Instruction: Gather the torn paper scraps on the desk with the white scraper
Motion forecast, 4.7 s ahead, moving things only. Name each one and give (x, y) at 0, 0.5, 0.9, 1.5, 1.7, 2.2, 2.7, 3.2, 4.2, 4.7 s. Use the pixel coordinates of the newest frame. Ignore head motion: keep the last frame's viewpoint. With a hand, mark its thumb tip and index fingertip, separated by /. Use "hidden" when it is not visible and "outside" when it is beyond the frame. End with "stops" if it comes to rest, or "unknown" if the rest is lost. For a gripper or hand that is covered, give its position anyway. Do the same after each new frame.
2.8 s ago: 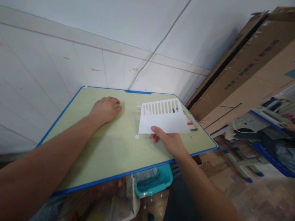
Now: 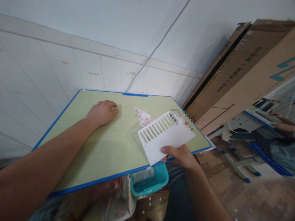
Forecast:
white slotted plastic scraper: (165, 135) (178, 117) (171, 114) (172, 115) (170, 114) (170, 113) (170, 110) (169, 111) (168, 111) (166, 111)
right hand: (157, 148)/(162, 153) (164, 123)/(164, 131) (160, 120)/(160, 129) (160, 119)/(160, 126) (159, 118)/(159, 126) (158, 118)/(159, 125) (160, 116)/(160, 122) (159, 117)/(158, 126) (159, 116)/(158, 125) (159, 116)/(157, 122)

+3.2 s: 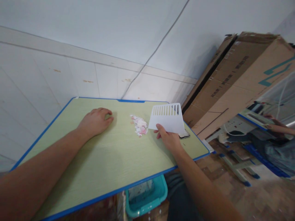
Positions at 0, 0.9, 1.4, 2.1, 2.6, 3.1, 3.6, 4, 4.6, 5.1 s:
white slotted plastic scraper: (166, 118) (165, 118) (164, 119) (165, 120) (155, 119) (160, 118) (165, 120) (164, 122) (167, 122) (167, 121)
right hand: (157, 125)/(156, 134) (157, 124)/(156, 133) (157, 123)/(155, 130) (155, 126)/(155, 137) (147, 126)/(148, 133) (152, 126)/(154, 132) (156, 127)/(157, 136) stops

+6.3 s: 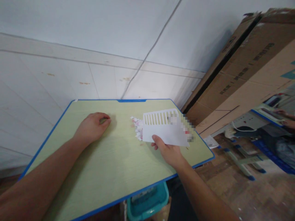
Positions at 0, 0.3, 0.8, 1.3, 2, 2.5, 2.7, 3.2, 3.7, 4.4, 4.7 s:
white slotted plastic scraper: (164, 128) (165, 129) (165, 129) (163, 130) (163, 146) (162, 148) (160, 150) (151, 156) (147, 159) (147, 163) (147, 163)
left hand: (109, 119)/(110, 120) (110, 120)/(111, 120) (110, 118)/(111, 119) (110, 119)/(110, 120) (109, 118)/(110, 114) (104, 124)/(102, 121) (102, 122)/(101, 120) (100, 122)/(101, 120) stops
right hand: (152, 136)/(153, 146) (154, 137)/(155, 147) (154, 135)/(155, 144) (153, 138)/(155, 149) (151, 156)/(154, 168) (149, 158)/(153, 173) (147, 161)/(152, 175) (135, 169)/(138, 183) (132, 176)/(137, 188) (130, 181)/(136, 194) (132, 181)/(135, 195)

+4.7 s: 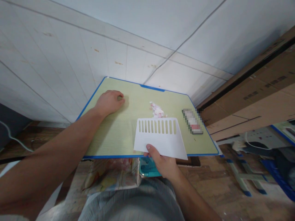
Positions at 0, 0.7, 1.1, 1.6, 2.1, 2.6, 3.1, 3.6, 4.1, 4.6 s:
white slotted plastic scraper: (159, 137) (159, 137) (170, 129) (187, 114) (183, 116) (185, 119) (183, 127) (186, 128) (184, 128) (182, 130)
small white paper scrap: hidden hidden hidden (164, 118) (162, 122) (161, 127) (159, 132) (160, 135) (160, 138) (159, 146)
left hand: (123, 99)/(123, 98) (123, 99)/(123, 98) (123, 99)/(123, 98) (130, 98)/(128, 95) (130, 97)/(127, 94) (130, 96)/(127, 93) (130, 96)/(127, 94) (130, 97)/(127, 94) (131, 97)/(127, 94) (137, 103)/(133, 94)
right hand: (146, 144)/(146, 156) (146, 146)/(147, 158) (159, 135)/(158, 149) (177, 119)/(173, 124) (175, 122)/(173, 127) (176, 126)/(174, 133) (175, 134)/(173, 144) (177, 135)/(175, 145) (176, 137)/(175, 146) (175, 140)/(175, 148)

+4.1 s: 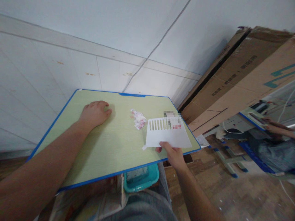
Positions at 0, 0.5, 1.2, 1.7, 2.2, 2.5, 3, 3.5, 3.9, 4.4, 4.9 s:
white slotted plastic scraper: (166, 133) (165, 135) (163, 137) (169, 133) (166, 134) (167, 134) (166, 134) (165, 137) (163, 139) (171, 128) (156, 119)
small white paper scrap: (144, 148) (145, 156) hidden hidden hidden hidden hidden hidden hidden hidden hidden
left hand: (110, 109)/(107, 106) (118, 114)/(114, 105) (118, 113)/(112, 106) (118, 114)/(112, 107) (118, 114)/(113, 106) (120, 113)/(113, 106) (119, 112)/(111, 105) (119, 111)/(114, 105) (119, 111)/(113, 105) (118, 111)/(113, 106) (116, 108)/(113, 104)
right hand: (160, 143)/(160, 153) (160, 146)/(161, 155) (158, 148)/(160, 158) (162, 143)/(162, 152) (160, 145)/(160, 154) (161, 145)/(162, 154) (160, 147)/(162, 154) (160, 148)/(162, 155) (157, 151)/(159, 159) (163, 135)/(162, 142) (148, 129)/(149, 136)

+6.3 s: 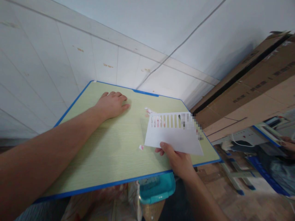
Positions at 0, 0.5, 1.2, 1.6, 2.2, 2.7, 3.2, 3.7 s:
white slotted plastic scraper: (173, 133) (177, 133) (179, 128) (171, 134) (171, 140) (168, 145) (162, 149) (159, 151)
pink and white paper scrap: (142, 147) (149, 140) (149, 139) hidden hidden hidden hidden hidden
right hand: (161, 143)/(158, 154) (163, 141)/(160, 150) (167, 136)/(164, 143) (158, 144)/(155, 157) (157, 149)/(155, 163) (153, 157)/(151, 171) (148, 166)/(147, 179) (145, 171)/(143, 183)

